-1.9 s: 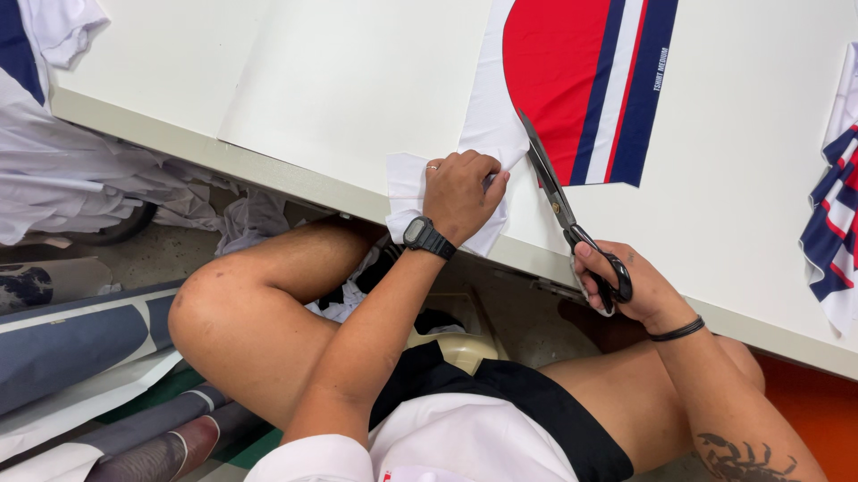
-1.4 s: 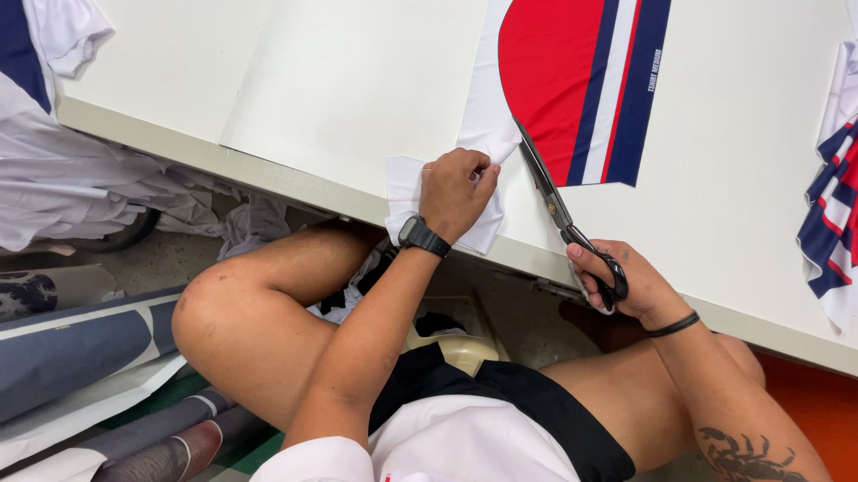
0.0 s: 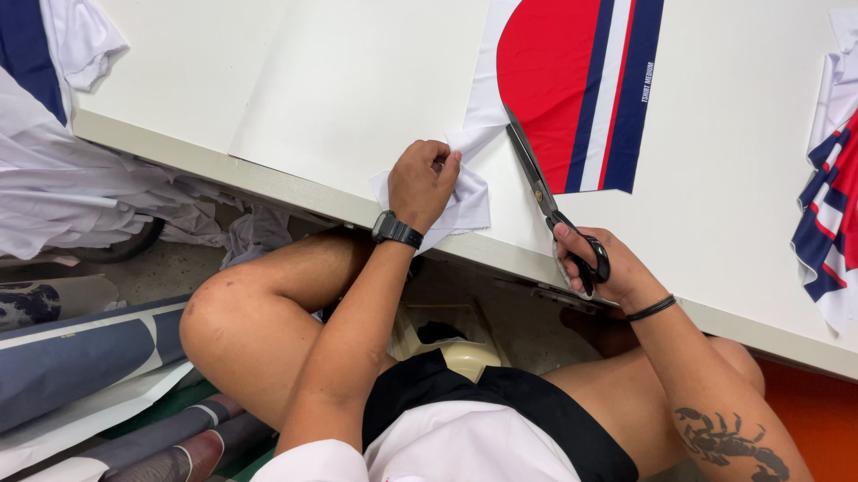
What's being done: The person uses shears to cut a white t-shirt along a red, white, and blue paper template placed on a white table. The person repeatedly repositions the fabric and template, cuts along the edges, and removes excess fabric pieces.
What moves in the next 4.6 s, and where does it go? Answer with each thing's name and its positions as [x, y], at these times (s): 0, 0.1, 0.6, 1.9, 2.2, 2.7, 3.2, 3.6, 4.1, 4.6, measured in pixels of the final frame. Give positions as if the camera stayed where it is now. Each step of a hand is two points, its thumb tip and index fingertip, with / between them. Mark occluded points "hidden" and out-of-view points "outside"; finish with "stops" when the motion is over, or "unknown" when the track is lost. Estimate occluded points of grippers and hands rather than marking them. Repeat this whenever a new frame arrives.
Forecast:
black-handled shears: [548, 209] [548, 208] [543, 209] [534, 183] [533, 181] [529, 181] [526, 173] [522, 162] stops
white excess fabric piece: [459, 187] [459, 188] [449, 178] [446, 172] [446, 173] [444, 170] [426, 143] stops
left hand: [458, 155]/[448, 159] [457, 155]/[448, 160] [444, 135]/[437, 139] [443, 141]/[433, 148] [444, 143]/[433, 149] [437, 127]/[432, 134] [407, 93]/[403, 103] [415, 108]/[409, 116] stops
right hand: [559, 224]/[562, 256] [557, 225]/[561, 257] [551, 226]/[557, 257] [546, 195]/[542, 232] [543, 194]/[542, 231] [533, 196]/[538, 229] [536, 184]/[527, 225] [532, 172]/[521, 214] [532, 167]/[522, 209] [523, 165]/[519, 206]

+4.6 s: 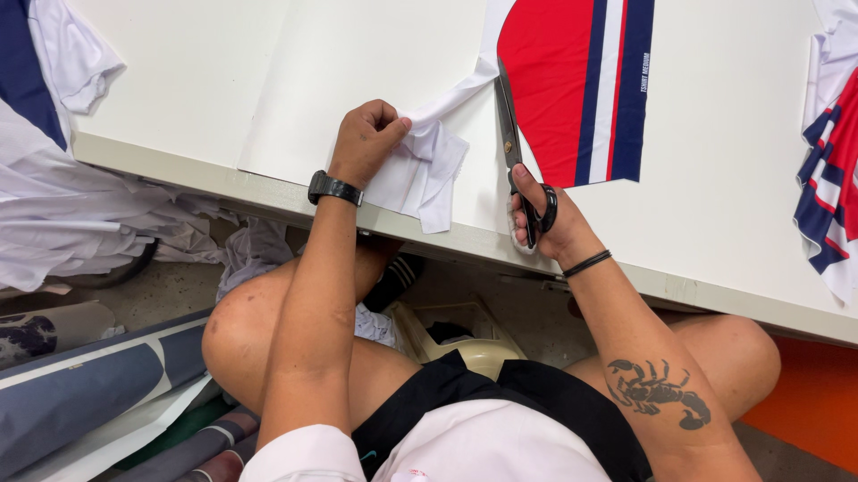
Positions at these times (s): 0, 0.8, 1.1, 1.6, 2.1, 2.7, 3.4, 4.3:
black-handled shears: [512, 157] [504, 142] [505, 132] [504, 128] [497, 130] [606, 120] [723, 100] [679, 145]
red, white and blue striped panel: [576, 78] [576, 78] [576, 78] [576, 78] [576, 78] [589, 53] [657, 66] [630, 82]
white excess fabric piece: [426, 153] [413, 129] [415, 127] [415, 126] [414, 127] [398, 113] [424, 135] [453, 97]
left hand: [408, 122]/[400, 131] [381, 89]/[380, 100] [383, 90]/[381, 103] [383, 91]/[379, 103] [378, 89]/[377, 102] [370, 50]/[355, 49] [418, 109]/[394, 85] [498, 97]/[500, 71]
right hand: [517, 164]/[517, 205] [514, 149]/[506, 195] [512, 137]/[506, 182] [510, 132]/[505, 176] [498, 135]/[498, 176] [597, 184]/[637, 162] [688, 183]/[743, 154] [673, 212]/[712, 180]

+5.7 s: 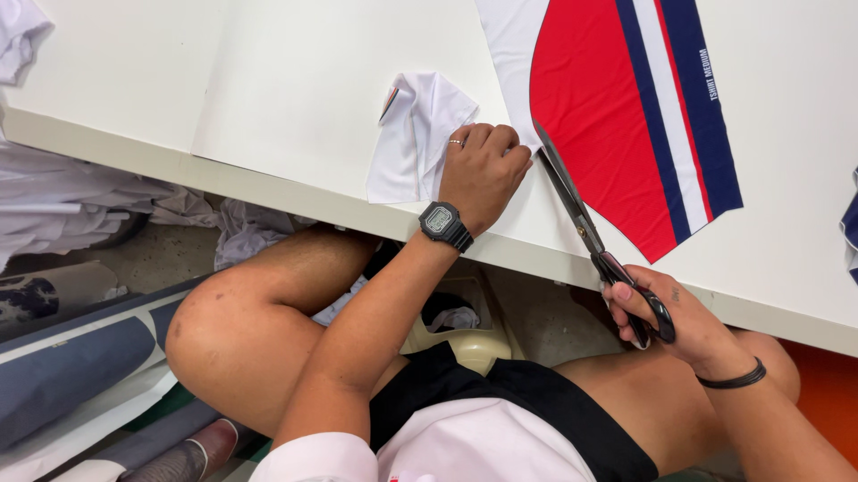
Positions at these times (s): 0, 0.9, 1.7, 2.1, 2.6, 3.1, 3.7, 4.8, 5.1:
black-handled shears: [590, 238] [583, 230] [570, 238] [559, 244] [558, 246] [556, 227] [558, 229] [554, 232] [549, 227]
white excess fabric piece: [436, 134] [436, 135] [436, 137] [436, 135] [432, 113] [432, 111] [428, 111] [428, 109] [419, 106]
left hand: [527, 162]/[518, 163] [527, 164]/[519, 162] [525, 162]/[518, 164] [523, 162]/[516, 161] [512, 132]/[506, 132] [513, 135]/[505, 138] [511, 134]/[503, 138] [508, 125]/[501, 129] [489, 113]/[483, 117]
right hand: [609, 284]/[608, 302] [600, 271]/[604, 298] [583, 277]/[584, 305] [570, 281]/[570, 309] [572, 283]/[556, 310] [564, 264]/[550, 292] [564, 264]/[555, 293] [554, 267]/[554, 301] [561, 258]/[544, 290]

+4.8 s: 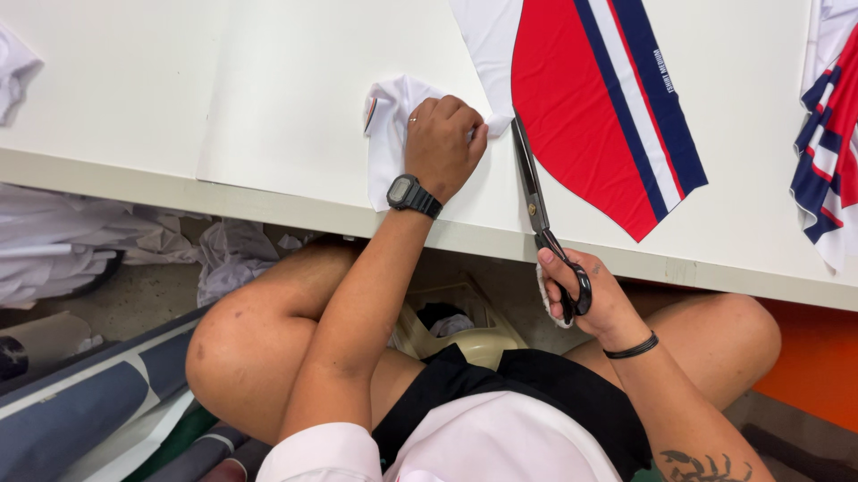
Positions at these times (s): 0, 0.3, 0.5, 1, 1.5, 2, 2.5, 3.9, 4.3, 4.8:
black-handled shears: [538, 217] [533, 213] [532, 204] [528, 195] [522, 198] [563, 250] [655, 135] [588, 227] stops
red, white and blue striped panel: [597, 94] [597, 94] [597, 94] [597, 94] [597, 94] [597, 94] [616, 86] [633, 96] stops
white excess fabric piece: [408, 120] [399, 119] [400, 121] [398, 122] [397, 121] [411, 124] [408, 87] [465, 149] stops
left hand: [483, 126]/[477, 130] [464, 117]/[458, 122] [463, 121]/[456, 125] [462, 120]/[456, 125] [461, 118]/[455, 123] [452, 102]/[443, 107] [473, 94]/[457, 48] [503, 142]/[475, 95] stops
right hand: [543, 249]/[548, 281] [548, 240]/[537, 273] [544, 228]/[534, 262] [539, 219]/[530, 253] [529, 218]/[523, 253] [571, 298]/[567, 316] [664, 193]/[700, 167] [608, 268]/[609, 291] [608, 263]/[613, 285] [608, 263]/[624, 290]

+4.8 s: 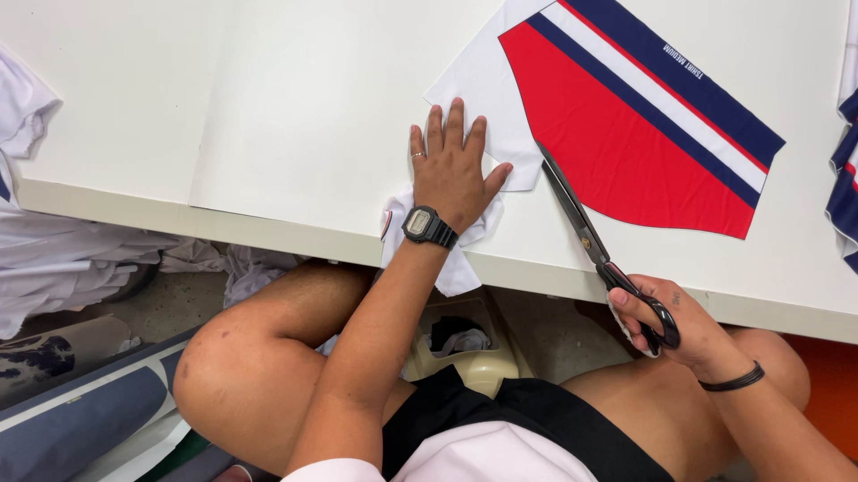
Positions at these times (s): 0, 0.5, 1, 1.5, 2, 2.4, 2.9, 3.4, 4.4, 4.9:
black-handled shears: [594, 249] [593, 249] [581, 233] [571, 226] [569, 226] [569, 226] [569, 220] [560, 195] stops
white excess fabric piece: [468, 171] [463, 173] [460, 163] [458, 161] [456, 161] [454, 158] [444, 160] [435, 154] stops
left hand: [507, 167]/[480, 118] [505, 167]/[478, 127] [469, 174]/[456, 175] [460, 175]/[449, 180] [456, 172]/[445, 177] [447, 156]/[438, 161] [512, 123]/[463, 73] [512, 141]/[461, 83] stops
right hand: [611, 288]/[628, 316] [606, 288]/[618, 313] [601, 267]/[597, 294] [590, 256]/[584, 284] [579, 255]/[586, 288] [578, 256]/[592, 290] [585, 251]/[579, 283] [575, 222]/[570, 254] [562, 217]/[572, 253] [562, 221]/[584, 252]

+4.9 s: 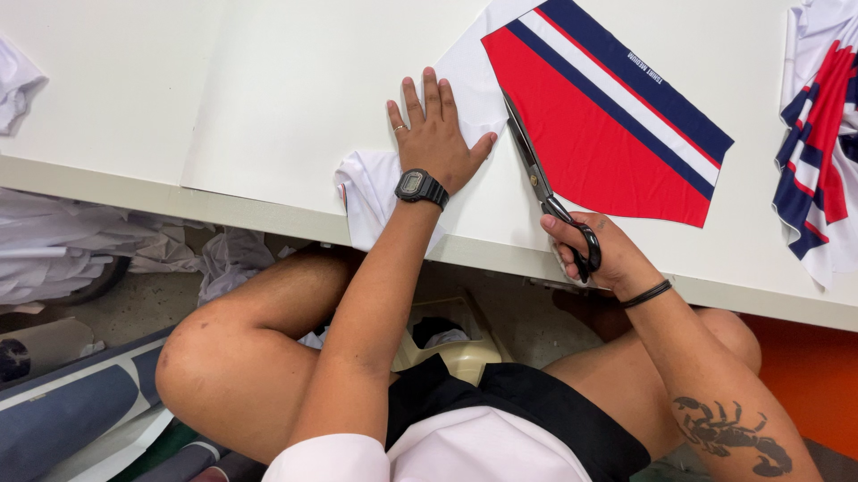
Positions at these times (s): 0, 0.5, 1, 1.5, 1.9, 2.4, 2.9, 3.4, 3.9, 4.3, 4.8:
black-handled shears: [542, 187] [532, 158] [532, 154] [532, 138] [526, 126] [530, 122] [524, 98] [533, 104] [512, 100] [509, 102] [676, 133]
red, white and blue striped panel: [606, 120] [606, 120] [606, 120] [606, 120] [606, 120] [606, 120] [606, 120] [606, 120] [606, 120] [606, 120] [625, 121]
white excess fabric piece: [422, 154] [422, 154] [422, 154] [422, 154] [422, 154] [422, 154] [422, 154] [416, 134] [408, 136] [405, 137] [203, 276]
right hand: [544, 216]/[564, 246] [545, 176]/[546, 211] [543, 177]/[551, 209] [547, 158]/[550, 194] [541, 144]/[549, 179] [541, 147]/[559, 174] [542, 113]/[551, 152] [560, 115]/[558, 159] [536, 98]/[534, 149] [517, 112]/[531, 147] [683, 195]/[729, 187]

